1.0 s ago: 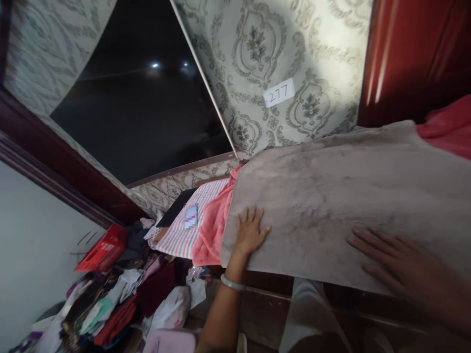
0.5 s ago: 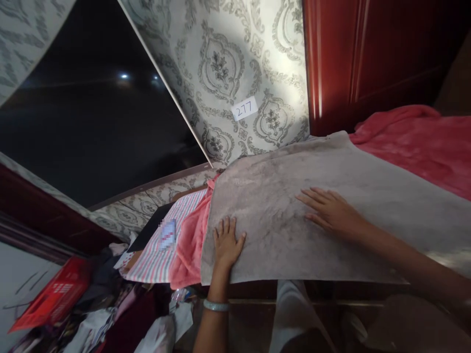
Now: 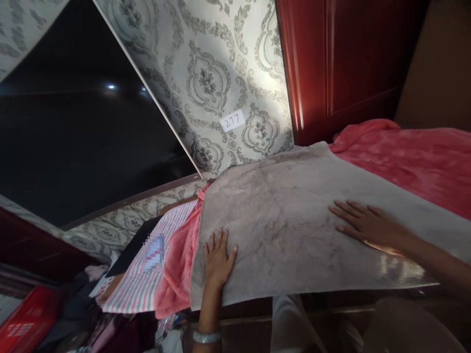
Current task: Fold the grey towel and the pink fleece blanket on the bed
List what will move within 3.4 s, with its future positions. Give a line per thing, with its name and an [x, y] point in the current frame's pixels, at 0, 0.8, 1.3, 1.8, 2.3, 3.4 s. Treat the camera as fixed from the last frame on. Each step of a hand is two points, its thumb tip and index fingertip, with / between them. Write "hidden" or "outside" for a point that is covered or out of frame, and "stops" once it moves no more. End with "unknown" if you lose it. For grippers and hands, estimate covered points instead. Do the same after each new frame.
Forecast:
left hand: [234, 247]/[226, 232] [230, 246]/[225, 231] [237, 218]/[236, 217] [276, 198]/[270, 189] [279, 198]/[272, 190] [223, 200]/[221, 192]
right hand: [335, 227]/[328, 209] [317, 196]/[312, 187] [332, 184]/[330, 175] [293, 181]/[288, 175] [295, 180]/[294, 175] [279, 189]/[278, 183]

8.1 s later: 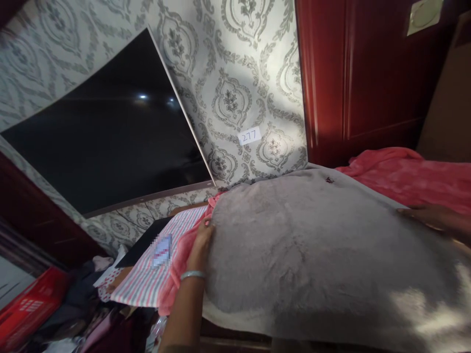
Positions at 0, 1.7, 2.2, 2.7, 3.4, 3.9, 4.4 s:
left hand: [215, 227]/[213, 218] [219, 233]/[221, 223] [244, 234]/[245, 234] [238, 209]/[240, 210] [238, 220]/[240, 222] [231, 227]/[233, 227] [227, 227]/[230, 226]

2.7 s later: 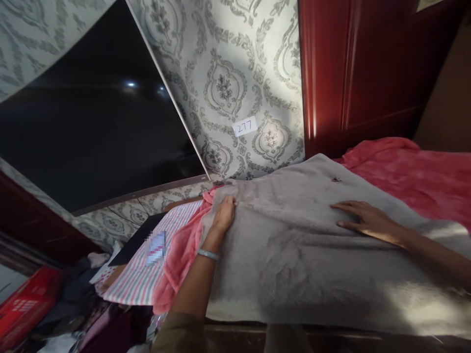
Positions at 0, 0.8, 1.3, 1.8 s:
left hand: [234, 204]/[236, 205] [234, 215]/[235, 216] [226, 223]/[228, 222] [223, 223]/[225, 221]
right hand: [336, 222]/[330, 208] [339, 192]/[338, 196] [342, 201]/[340, 203] unknown

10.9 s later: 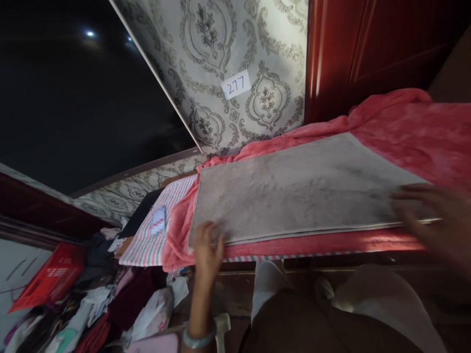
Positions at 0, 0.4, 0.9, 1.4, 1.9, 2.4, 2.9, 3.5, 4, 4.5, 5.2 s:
left hand: [221, 236]/[219, 228] [271, 236]/[272, 226] [261, 234]/[270, 226] [255, 238]/[261, 239] [259, 229]/[257, 211] [259, 233]/[257, 214] [256, 239]/[250, 220] [198, 243]/[195, 238] [197, 242]/[196, 240] [202, 199]/[202, 201] [208, 183]/[202, 173]
right hand: [373, 214]/[368, 209] [312, 228]/[305, 226] [311, 225]/[306, 227] [314, 233]/[311, 234] [295, 223]/[284, 208] [282, 214]/[275, 202] [267, 222]/[260, 206] [270, 223]/[262, 206] [270, 222]/[261, 206] [267, 222]/[260, 206] [264, 220]/[256, 204]

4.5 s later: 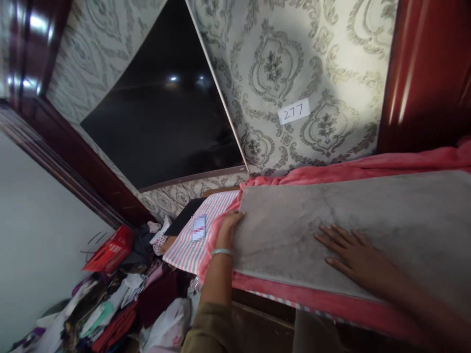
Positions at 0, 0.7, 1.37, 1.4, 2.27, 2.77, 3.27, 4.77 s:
left hand: [246, 213]/[245, 215] [254, 198]/[249, 188] [280, 202]/[275, 193] [280, 202]/[275, 193] [340, 216]/[333, 201] [337, 217]/[332, 202] [359, 207]/[347, 194] [266, 192]/[260, 186]
right hand: [323, 260]/[313, 237] [319, 256]/[309, 234] [359, 239]/[348, 216] [370, 236]/[359, 214] [450, 238]/[442, 216] [408, 192]/[406, 179] [408, 200]/[408, 188] [387, 195]/[386, 183]

